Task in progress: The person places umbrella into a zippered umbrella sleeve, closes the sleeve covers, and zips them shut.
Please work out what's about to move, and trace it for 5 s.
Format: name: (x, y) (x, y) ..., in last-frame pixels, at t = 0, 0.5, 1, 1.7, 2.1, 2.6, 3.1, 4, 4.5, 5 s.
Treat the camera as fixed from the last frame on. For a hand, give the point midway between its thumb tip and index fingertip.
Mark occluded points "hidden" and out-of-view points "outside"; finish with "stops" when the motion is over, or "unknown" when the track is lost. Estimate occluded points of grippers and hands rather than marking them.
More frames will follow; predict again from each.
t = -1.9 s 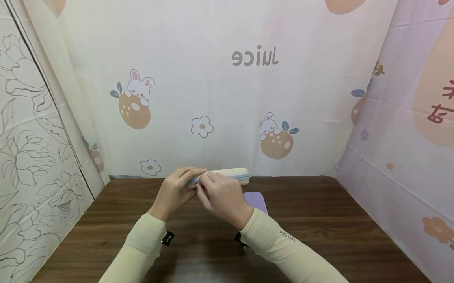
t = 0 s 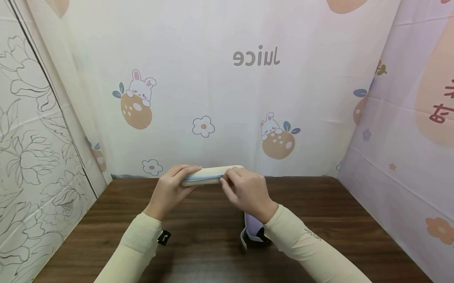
cream zippered umbrella case: (212, 175) (212, 175) (210, 174) (210, 172) (210, 172) (210, 172) (211, 171) (215, 176) (220, 178) (223, 179)
left hand: (206, 178) (206, 179) (204, 178) (204, 176) (202, 175) (203, 175) (202, 174) (205, 179) (211, 179) (219, 181)
right hand: (231, 182) (235, 184) (245, 181) (249, 180) (251, 178) (255, 177) (255, 176) (243, 179) (241, 181) (236, 181)

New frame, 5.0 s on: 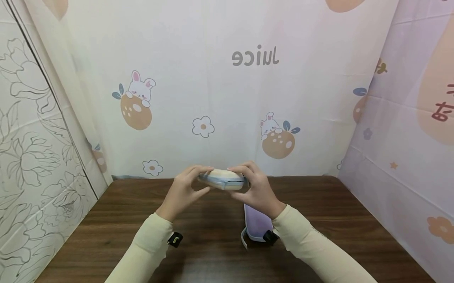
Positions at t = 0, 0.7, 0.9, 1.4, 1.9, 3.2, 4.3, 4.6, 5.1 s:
cream zippered umbrella case: (222, 179) (221, 179) (221, 179) (218, 179) (214, 176) (213, 175) (208, 173) stops
right hand: (235, 182) (228, 183) (227, 183) (225, 184) (218, 193) (224, 186) (230, 184) (232, 184) (234, 181)

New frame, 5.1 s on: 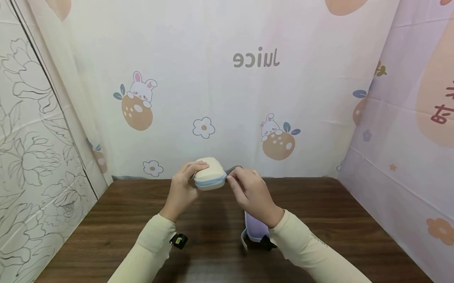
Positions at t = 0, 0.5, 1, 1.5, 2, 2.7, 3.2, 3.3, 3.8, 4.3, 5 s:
cream zippered umbrella case: (209, 173) (209, 173) (209, 173) (209, 172) (208, 173) (212, 175) (216, 179) (217, 179) (218, 178) (216, 178) (214, 197)
left hand: (213, 177) (214, 177) (212, 177) (213, 177) (212, 178) (214, 181) (221, 185) (222, 186) (211, 176) (211, 172) (212, 191)
right hand: (234, 181) (234, 180) (235, 179) (236, 178) (241, 170) (233, 169) (231, 171) (231, 171) (234, 169) (232, 171) (229, 192)

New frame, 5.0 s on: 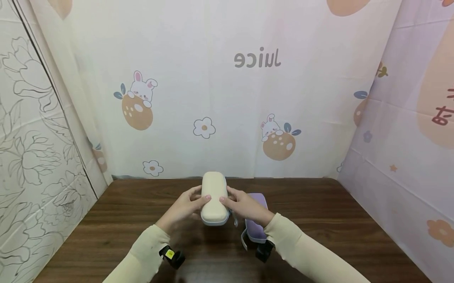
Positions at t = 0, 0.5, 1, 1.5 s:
cream zippered umbrella case: (214, 198) (214, 212) (214, 216) (215, 216)
left hand: (213, 191) (213, 206) (214, 211) (214, 211)
right hand: (230, 193) (228, 211) (228, 215) (226, 217)

